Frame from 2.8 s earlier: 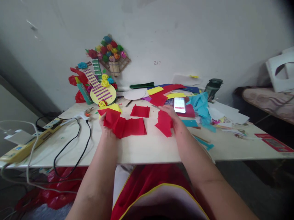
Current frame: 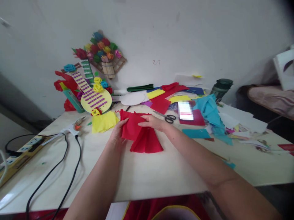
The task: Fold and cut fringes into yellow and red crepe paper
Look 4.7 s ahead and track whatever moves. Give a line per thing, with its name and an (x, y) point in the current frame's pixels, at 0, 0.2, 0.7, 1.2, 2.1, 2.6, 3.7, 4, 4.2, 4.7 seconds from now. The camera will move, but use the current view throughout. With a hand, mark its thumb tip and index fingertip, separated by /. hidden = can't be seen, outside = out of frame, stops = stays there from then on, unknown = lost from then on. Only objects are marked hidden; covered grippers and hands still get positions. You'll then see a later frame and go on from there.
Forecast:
long red crepe paper strip: (142, 133) (141, 133) (151, 130) (157, 130) (155, 131) (154, 132) (155, 129) stops
small red crepe paper rectangle: (142, 117) (142, 117) (142, 117) (142, 117) (142, 117) (142, 117) (140, 116) (139, 115) (138, 113) (145, 101)
left hand: (129, 119)/(132, 118) (130, 121)/(131, 120) (136, 123)/(135, 127) (137, 125)/(130, 130) (134, 124)/(130, 128) (135, 128)/(132, 119) (133, 130)/(138, 124) (135, 127)/(138, 122) (134, 125)/(136, 120) (133, 126)/(133, 122)
right hand: (139, 124)/(137, 122) (143, 123)/(145, 125) (156, 120)/(156, 121) (163, 121)/(168, 121) (162, 124)/(166, 123) (155, 117)/(153, 113) (148, 119)/(147, 117) (147, 119)/(146, 114) (145, 115)/(145, 112) (144, 105)/(144, 98)

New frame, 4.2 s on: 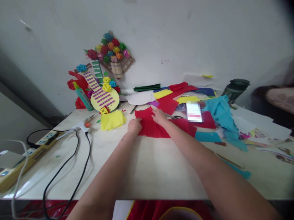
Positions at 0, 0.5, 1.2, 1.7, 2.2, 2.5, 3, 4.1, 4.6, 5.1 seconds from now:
small red crepe paper rectangle: (145, 113) (152, 101) (147, 119) (147, 120) (149, 121) (150, 121) (151, 122) (148, 112) (145, 119) (147, 123)
left hand: (141, 124)/(143, 120) (139, 125)/(140, 121) (137, 130)/(139, 121) (145, 123)/(144, 113) (148, 120)/(145, 116) (141, 119)/(143, 116) (149, 126)/(145, 120) (141, 112)/(144, 115) (139, 118)/(136, 119) (138, 121)/(135, 123)
right hand: (152, 115)/(152, 111) (151, 105)/(151, 98) (154, 122)/(155, 116) (154, 122)/(155, 116) (157, 121)/(158, 114) (159, 121)/(161, 114) (160, 120)/(162, 114) (153, 114)/(151, 106) (156, 116)/(156, 111) (155, 121)/(154, 120)

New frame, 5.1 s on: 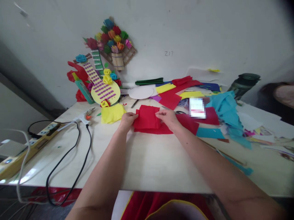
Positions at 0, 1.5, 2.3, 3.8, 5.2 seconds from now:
small red crepe paper rectangle: (148, 117) (148, 119) (148, 118) (148, 118) (152, 110)
left hand: (139, 115)/(136, 117) (139, 121)/(136, 121) stops
right hand: (156, 115)/(155, 114) (156, 123)/(156, 122) (156, 123)/(156, 122) (157, 124)/(157, 123) (140, 134)/(142, 123)

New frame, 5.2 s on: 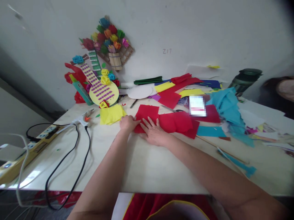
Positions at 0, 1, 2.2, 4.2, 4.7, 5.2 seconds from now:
long red crepe paper strip: (167, 123) (168, 120) (166, 120) (176, 120) (175, 119) (174, 118)
left hand: (140, 121)/(134, 123) (138, 117)/(137, 117) (143, 116)/(137, 118) (151, 120)/(147, 119) (152, 116)/(147, 118) (150, 116)/(146, 116)
right hand: (140, 134)/(141, 123) (142, 129)/(145, 120) (149, 124)/(151, 115) stops

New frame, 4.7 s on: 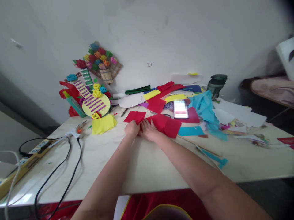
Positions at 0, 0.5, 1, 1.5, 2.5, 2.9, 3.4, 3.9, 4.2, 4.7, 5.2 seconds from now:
long red crepe paper strip: (160, 123) (159, 123) (155, 123) (150, 123) (152, 123) (151, 123) (150, 124) stops
red crepe paper scrap: (156, 105) (156, 105) (156, 105) (155, 105) (183, 94) (180, 101) stops
black-handled scissors: (164, 115) (164, 115) (164, 115) (164, 115) (164, 115) (164, 115) (164, 115) (157, 113) (156, 109) (149, 93) (153, 112)
right hand: (139, 131)/(141, 122) (138, 131)/(140, 121) (137, 125)/(139, 118) (160, 108)/(160, 108) (178, 93)/(181, 90) unknown

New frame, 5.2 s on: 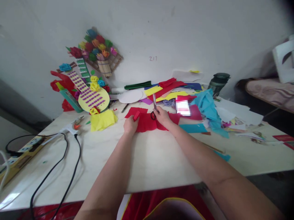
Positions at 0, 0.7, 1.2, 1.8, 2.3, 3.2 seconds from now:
long red crepe paper strip: (154, 122) (151, 119) (149, 119) (149, 120) (147, 106) (148, 108)
black-handled scissors: (155, 108) (147, 114) (158, 108) (161, 118) (161, 99) (145, 111)
left hand: (139, 118)/(137, 119) (131, 115)/(129, 116) stops
right hand: (155, 111)/(153, 110) (147, 118)/(146, 117) (158, 113)/(155, 110) (162, 121)/(163, 121) (163, 103)/(164, 102) (143, 115)/(143, 112)

